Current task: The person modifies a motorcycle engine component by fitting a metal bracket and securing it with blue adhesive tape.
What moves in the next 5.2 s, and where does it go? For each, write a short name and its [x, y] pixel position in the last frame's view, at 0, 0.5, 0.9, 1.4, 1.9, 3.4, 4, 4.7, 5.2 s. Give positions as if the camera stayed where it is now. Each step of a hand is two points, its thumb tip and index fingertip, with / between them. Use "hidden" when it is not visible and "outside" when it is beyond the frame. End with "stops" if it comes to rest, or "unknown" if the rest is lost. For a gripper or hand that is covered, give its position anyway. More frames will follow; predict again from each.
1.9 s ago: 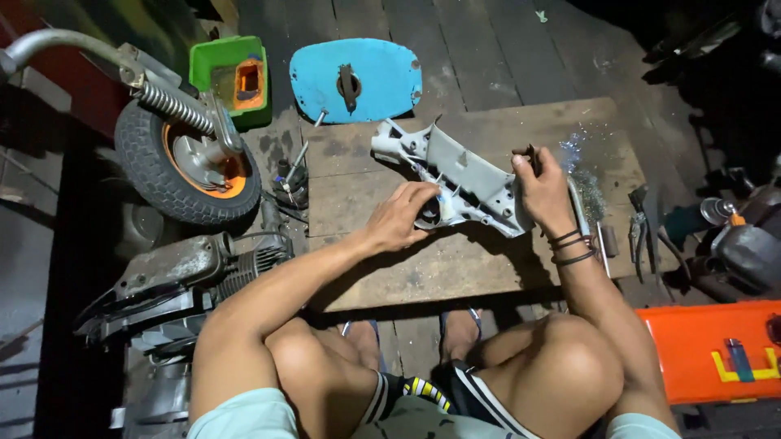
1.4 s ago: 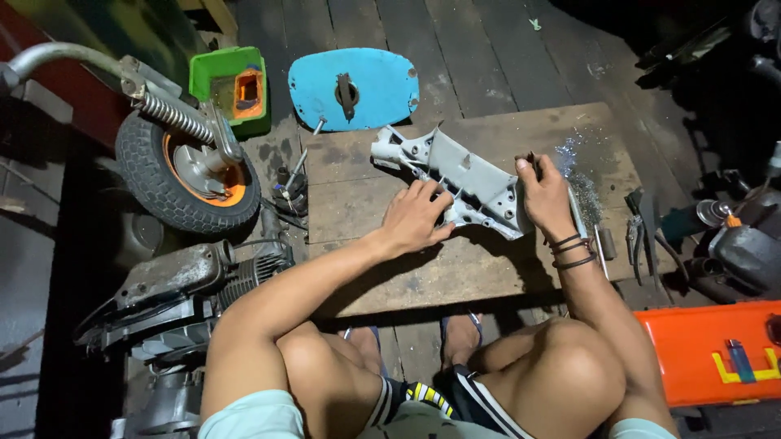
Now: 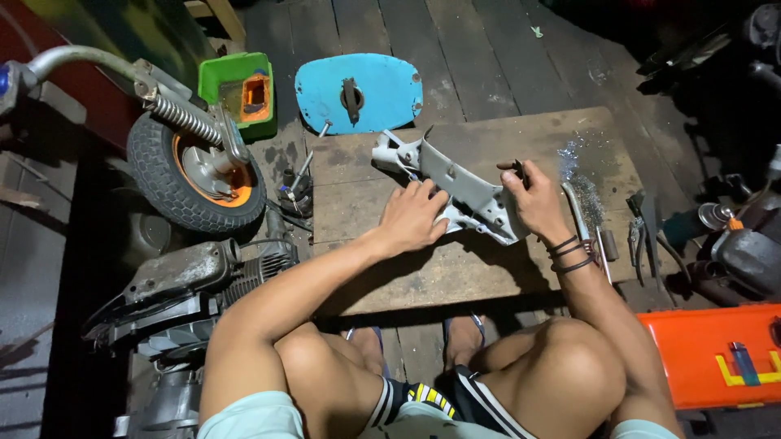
left hand: [444, 222]/[436, 207] [440, 235]/[431, 211] stops

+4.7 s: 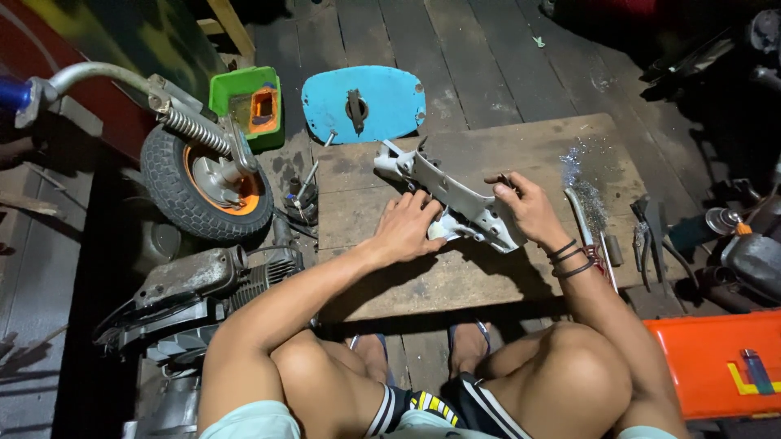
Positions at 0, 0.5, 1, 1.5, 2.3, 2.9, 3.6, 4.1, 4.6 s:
small folded piece of dark sandpaper: [508, 184] [508, 184] [508, 183] [508, 183] [509, 181] [516, 179] [525, 176] [537, 185] [523, 189]
left hand: [441, 243]/[432, 218] [441, 243]/[432, 219] [441, 241]/[432, 218] [441, 241]/[432, 218] [441, 240]/[434, 217] [442, 239]/[439, 212] [445, 234]/[440, 210] [446, 235]/[441, 209] [446, 235]/[445, 206]
right hand: [491, 189]/[496, 195] [493, 187]/[497, 194] [493, 187]/[496, 194] [492, 188]/[497, 195] [496, 186]/[498, 194] [505, 179]/[503, 187] [518, 176]/[518, 176] [516, 179]/[523, 172] [500, 191]/[512, 181]

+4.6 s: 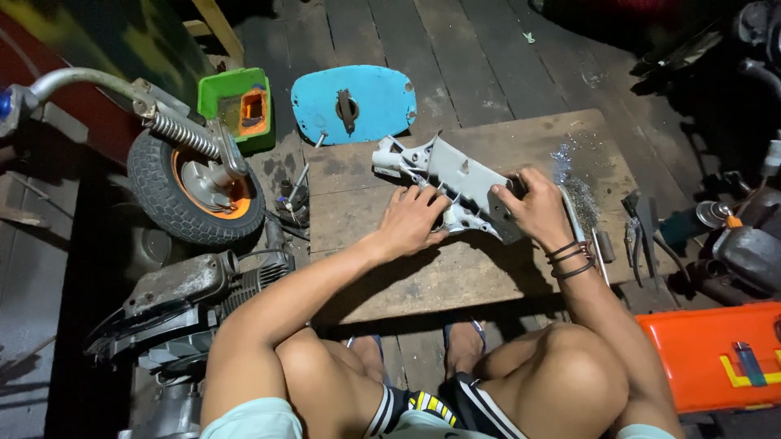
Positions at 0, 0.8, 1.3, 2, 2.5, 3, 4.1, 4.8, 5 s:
small folded piece of dark sandpaper: [517, 185] [518, 186] [517, 187] [520, 185] [519, 182] [520, 182] [526, 180] [524, 186] [549, 170]
left hand: [443, 233]/[440, 205] [444, 232]/[443, 205] [446, 232]/[444, 204] [447, 231]/[446, 203] [453, 227]/[443, 202] [451, 227]/[444, 202] [439, 231]/[457, 193] [444, 228]/[460, 190] [431, 238]/[439, 203]
right hand: [495, 189]/[506, 178] [496, 190]/[521, 193] [495, 190]/[519, 192] [498, 188]/[520, 188] [498, 188]/[507, 175] [498, 188]/[508, 175] [507, 183]/[524, 182] [507, 193]/[524, 187] [527, 171]/[537, 162]

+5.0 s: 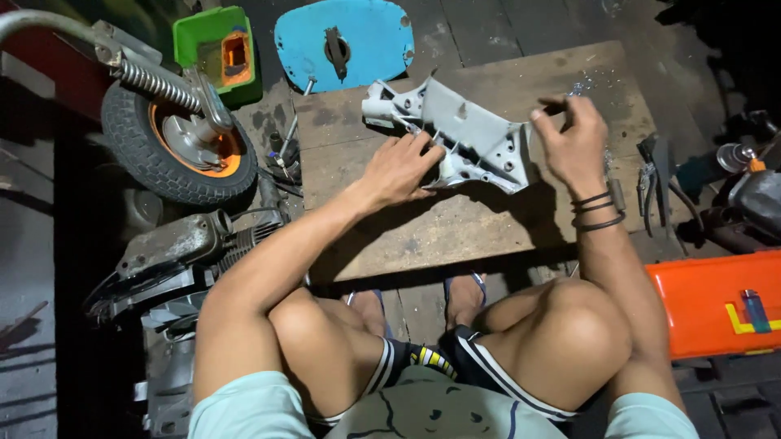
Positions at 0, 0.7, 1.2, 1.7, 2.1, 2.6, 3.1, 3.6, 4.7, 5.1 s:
light gray cast metal handlebar housing: [454, 137] [438, 161] [438, 164] [431, 152] [393, 133] [392, 153] [387, 153] [391, 135] [394, 152] [394, 153]
small folded piece of dark sandpaper: [555, 112] [494, 140] [494, 144] [517, 122] [507, 121] [444, 171] [437, 175] [443, 158] [452, 165] [453, 168]
left hand: [426, 192]/[434, 153] [410, 222]/[414, 177] [444, 187]/[437, 127] [437, 155]/[437, 155] [419, 124]/[414, 121] [419, 162]/[418, 141] [385, 171]/[383, 162] [383, 144]/[366, 140] [384, 176]/[392, 153] [385, 177]/[392, 155]
right hand: [531, 115]/[543, 104] [501, 126]/[478, 125] [470, 154]/[479, 141] [513, 127]/[498, 101] [494, 126]/[501, 104] [452, 184]/[448, 167] [448, 188]/[441, 177] [454, 164]/[448, 156] [460, 173]/[452, 157] [462, 178]/[455, 160]

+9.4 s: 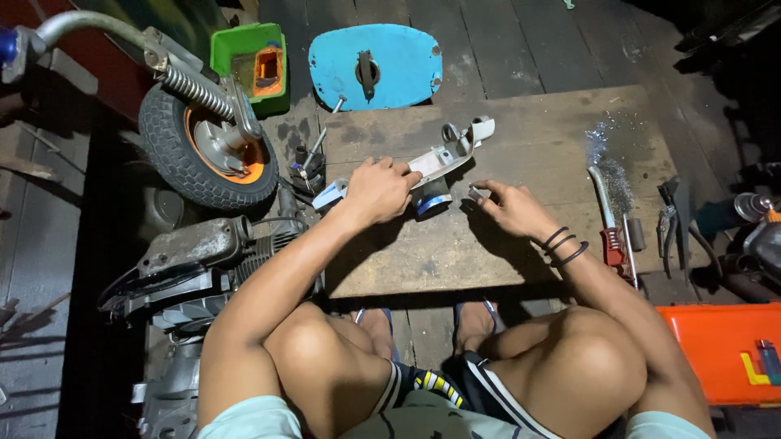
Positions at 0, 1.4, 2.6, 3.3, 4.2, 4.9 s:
small folded piece of dark sandpaper: [476, 194] [476, 195] [476, 195] [476, 195] [464, 197] [460, 191]
right hand: [486, 205]/[478, 189] [486, 205]/[479, 189] [486, 207]/[479, 191] [485, 205]/[477, 190] [467, 209]/[466, 192] [464, 198]/[457, 191]

